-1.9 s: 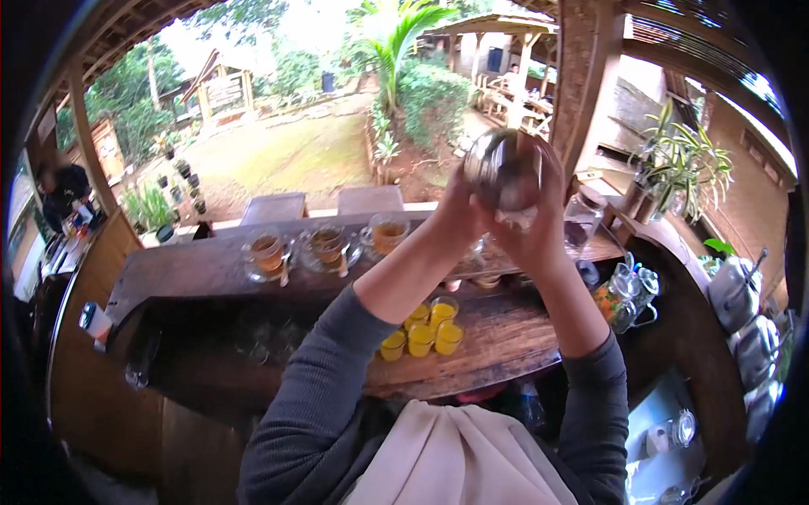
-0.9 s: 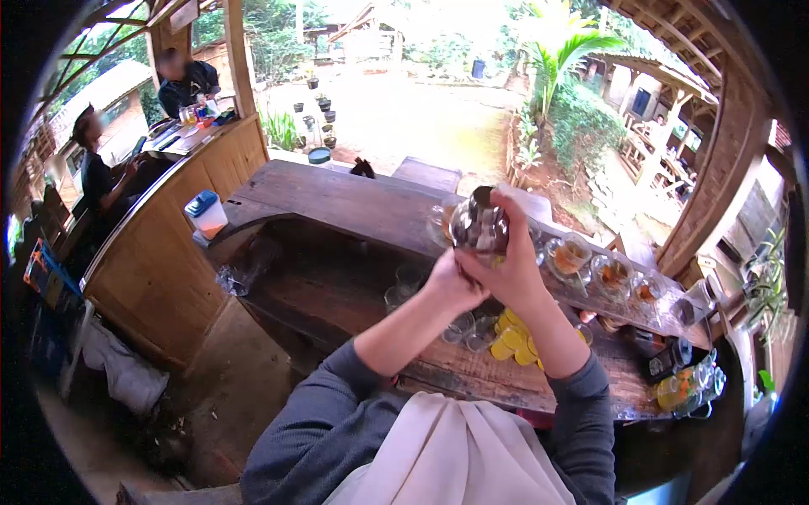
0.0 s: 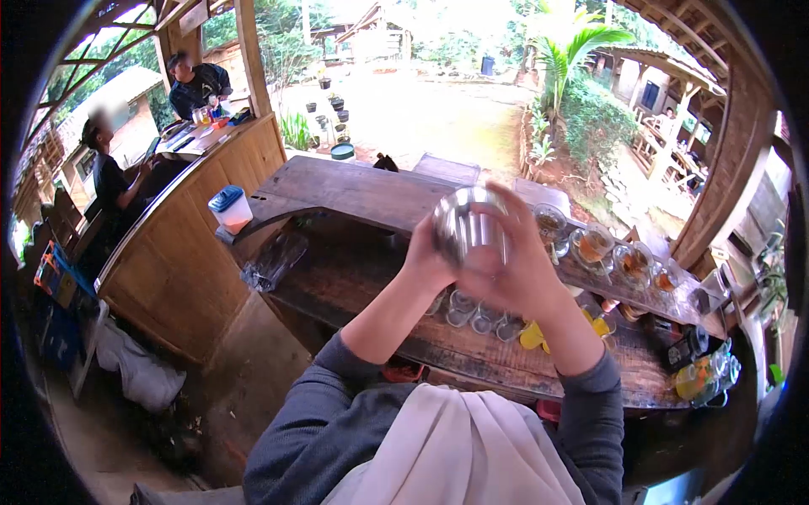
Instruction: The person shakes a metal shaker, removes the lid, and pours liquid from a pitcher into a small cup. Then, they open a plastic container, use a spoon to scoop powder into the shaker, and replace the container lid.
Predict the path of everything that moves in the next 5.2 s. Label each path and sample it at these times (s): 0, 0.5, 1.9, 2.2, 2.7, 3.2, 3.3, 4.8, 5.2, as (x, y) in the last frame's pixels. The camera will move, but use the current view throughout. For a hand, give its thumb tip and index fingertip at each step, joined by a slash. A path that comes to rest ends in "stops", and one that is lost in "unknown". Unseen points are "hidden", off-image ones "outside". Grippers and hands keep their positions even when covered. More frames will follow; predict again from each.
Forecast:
stainless steel cocktail shaker: (473, 230) (603, 201) (770, 273) (766, 300) (772, 294) (767, 270) (767, 212) (538, 193) (483, 240)
small steel shaker cap: hidden hidden hidden (733, 382) (742, 382) (741, 354) hidden hidden (475, 324)
left hand: (438, 202)/(468, 193) (577, 161)/(602, 165) (769, 222)/(776, 238) unknown
right hand: (459, 273)/(463, 230) (598, 231)/(641, 169) (757, 287)/(778, 261) (761, 292)/(765, 262) (783, 280)/(777, 241) (759, 274)/(759, 251) (760, 238)/(781, 211) (543, 231)/(551, 188) (480, 304)/(470, 277)

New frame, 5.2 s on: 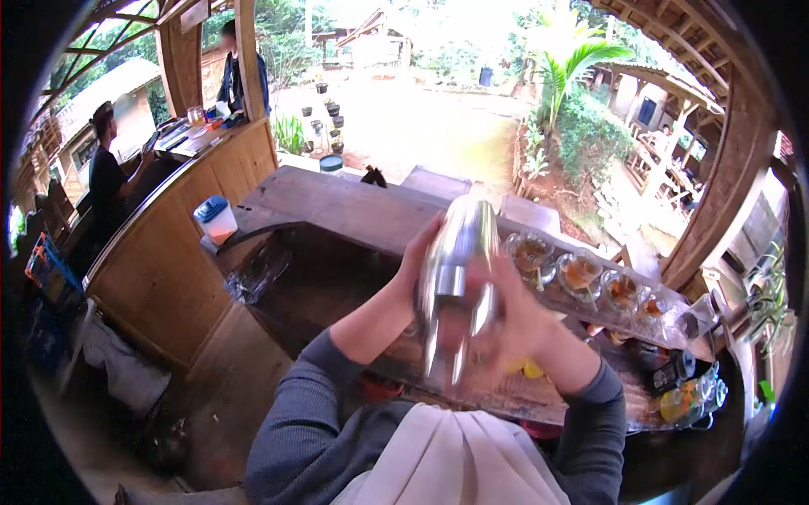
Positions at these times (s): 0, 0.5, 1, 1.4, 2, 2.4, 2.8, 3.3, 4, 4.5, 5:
stainless steel cocktail shaker: (460, 278) (421, 268) (432, 252) (539, 307) (702, 246) (750, 312) (760, 360) (767, 357) (731, 281) (638, 238) (489, 238)
small steel shaker cap: (447, 364) (467, 389) (492, 419) (515, 447) (678, 401) (725, 373) (715, 443) (729, 430) (750, 266) (657, 217) (510, 211)
left hand: (440, 221)/(479, 220) (403, 231)/(431, 223) (407, 211)/(442, 205) (507, 198)/(554, 201) (682, 210)/(700, 222) (756, 243)/(767, 258) (780, 271)/(787, 280) (783, 287)/(789, 291) (713, 249)/(727, 264) (608, 208)/(632, 213) (448, 219)/(480, 217)
right hand: (453, 345)/(441, 322) (412, 329)/(408, 295) (418, 320)/(433, 288) (521, 358)/(538, 343) (693, 272)/(737, 246) (735, 319)/(768, 298) unknown

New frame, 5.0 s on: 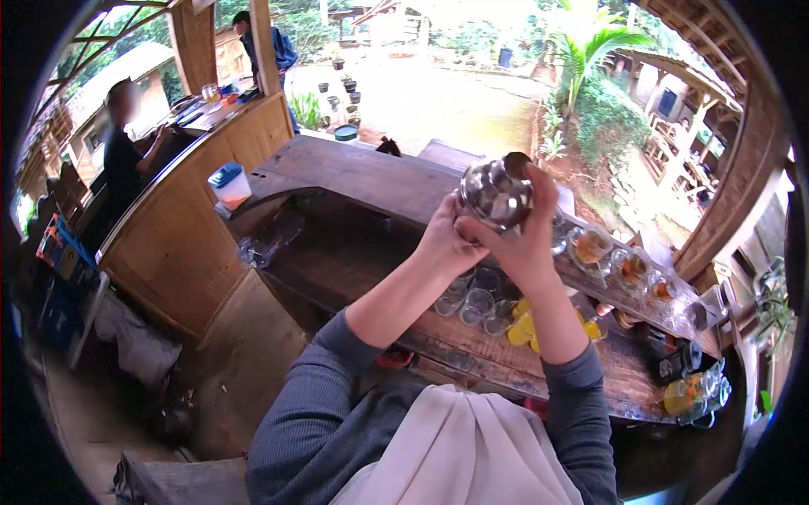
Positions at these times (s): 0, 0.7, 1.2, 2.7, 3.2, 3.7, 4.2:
stainless steel cocktail shaker: (494, 193) (364, 269) (442, 256) (468, 312) (492, 320) (579, 343) (611, 364)
small steel shaker cap: (516, 167) (342, 404) (447, 323) (510, 286) (533, 283) (634, 308) (629, 368)
left hand: (455, 176)/(487, 174) (319, 198)/(400, 176) (407, 201)/(447, 195) (456, 346)/(467, 286) (470, 346)/(498, 302) (560, 359)/(583, 325) (599, 385)/(611, 344)
right hand: (464, 231)/(513, 170) (344, 362)/(325, 385) (435, 322)/(443, 284) (497, 277)/(508, 288) (522, 279)/(524, 282) (627, 311)/(634, 299) (621, 370)/(633, 361)

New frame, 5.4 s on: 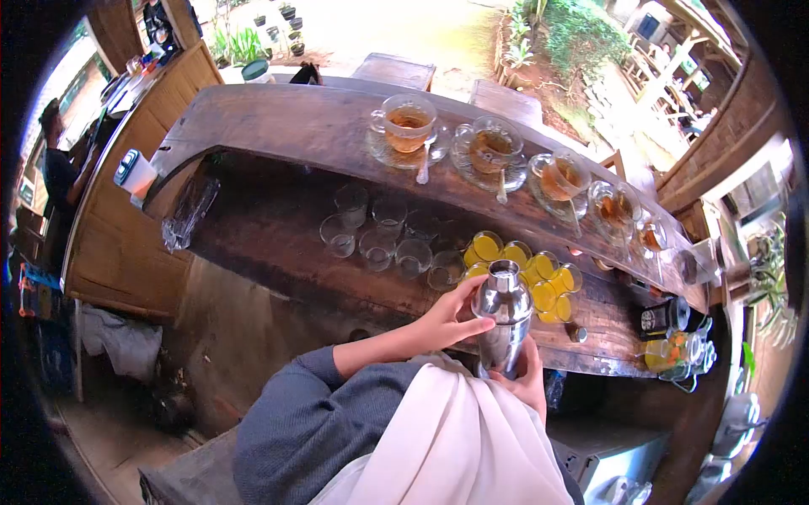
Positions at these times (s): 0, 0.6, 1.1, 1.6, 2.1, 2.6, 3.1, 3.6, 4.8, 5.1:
stainless steel cocktail shaker: (502, 318) (498, 325) (500, 322) (502, 320) (503, 316) (504, 314) (506, 310) (506, 307) (504, 298) (504, 297)
left hand: (490, 322)/(492, 277) (468, 309)/(480, 294) (465, 304)/(478, 300) (465, 300)/(478, 305) (460, 294)/(477, 303) (457, 289)/(476, 301) (456, 286)/(480, 300) (451, 284)/(482, 298) (446, 280)/(480, 297) (445, 280)/(482, 299)
right hand: (491, 371)/(514, 328) (508, 379)/(537, 344) (515, 375)/(546, 338) (517, 371)/(551, 335) (521, 366)/(558, 333) (523, 363)/(562, 329) (527, 356)/(569, 323) (531, 347)/(571, 314) (530, 332)/(572, 297) (530, 333)/(569, 298)

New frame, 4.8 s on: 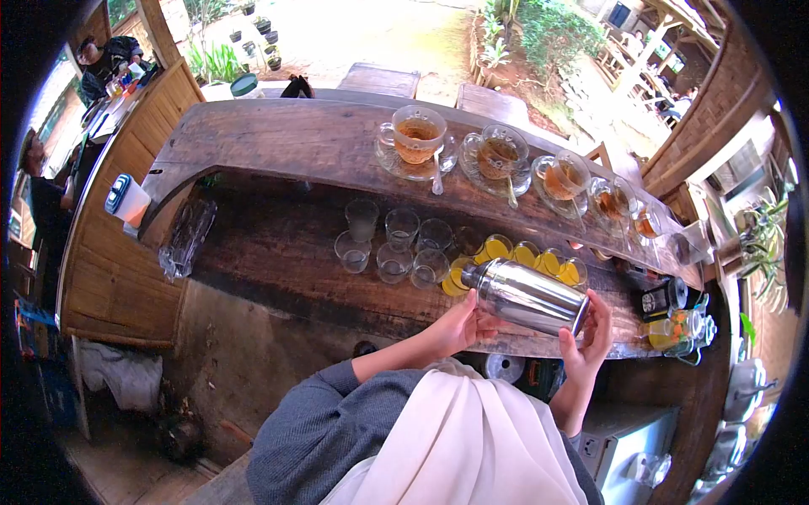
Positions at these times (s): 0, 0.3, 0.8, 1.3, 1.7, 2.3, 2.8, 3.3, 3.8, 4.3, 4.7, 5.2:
stainless steel cocktail shaker: (527, 297) (527, 296) (527, 294) (525, 299) (528, 306) (522, 321) (508, 319) (537, 334) (572, 340) (605, 340) (625, 339) (646, 329)
small steel shaker cap: (586, 322) (586, 322) (586, 322) (586, 322) (586, 322) (586, 322) (586, 322) (586, 322) (586, 322) (594, 322) (644, 327) (662, 324)
left hand: (468, 286)/(501, 299) (467, 286)/(503, 300) (471, 286)/(507, 296) (469, 285)/(506, 292) (472, 289)/(507, 299) (483, 303)/(499, 302) (497, 323)/(499, 290) (538, 351)/(546, 302) (566, 356)/(573, 309) unknown
right hand: (559, 325)/(589, 289) (559, 326)/(586, 290) (561, 330)/(591, 295) (554, 338)/(589, 299) (561, 341)/(590, 305) (542, 366)/(567, 335) (504, 362)/(530, 334) (511, 354)/(539, 324) (569, 345)/(584, 329) (593, 325)/(602, 313) (652, 328)/(657, 314) (663, 327)/(672, 313)

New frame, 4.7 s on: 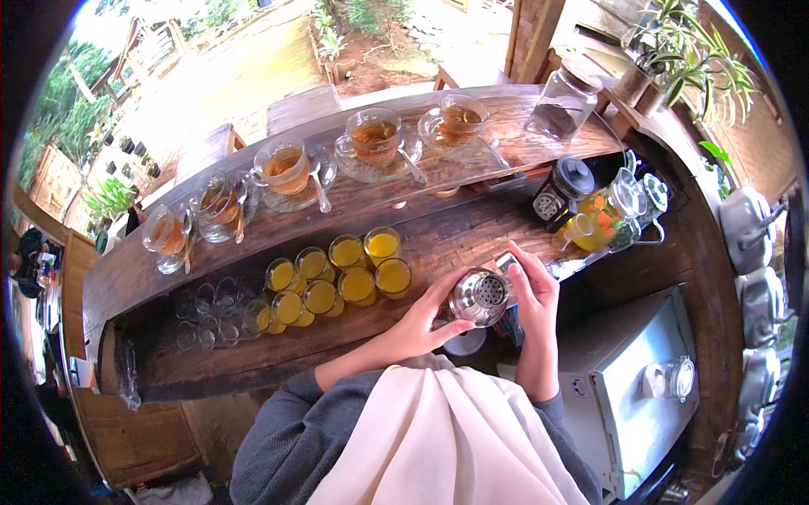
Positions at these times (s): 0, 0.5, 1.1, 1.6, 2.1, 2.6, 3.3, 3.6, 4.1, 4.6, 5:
stainless steel cocktail shaker: (478, 297) (509, 266) (539, 210) (542, 186) stops
small steel shaker cap: (506, 264) (530, 249) (557, 192) (555, 167) stops
small clear measuring cup: (578, 230) (578, 230) hidden hidden (581, 227) (583, 235) (570, 271) (566, 272) (566, 276) (551, 269) (540, 268)
left hand: (471, 324)/(463, 266) (507, 292)/(494, 238) (543, 230)/(527, 186) (548, 202)/(530, 166) (548, 203)/(519, 165) (546, 231)/(524, 194) (568, 280)/(574, 261) (569, 283)/(573, 264) (573, 289)/(578, 271) (558, 280)/(560, 263) (547, 281)/(549, 263)
right hand: (508, 265)/(511, 240) (525, 256)/(531, 229) (553, 194)/(557, 176) (549, 174)/(564, 152) (568, 218)/(603, 210) (576, 230)/(602, 220) (569, 277)/(599, 252) (618, 243)/(619, 235) (638, 224)/(625, 212) (638, 216)/(625, 204) (643, 220)/(633, 202)

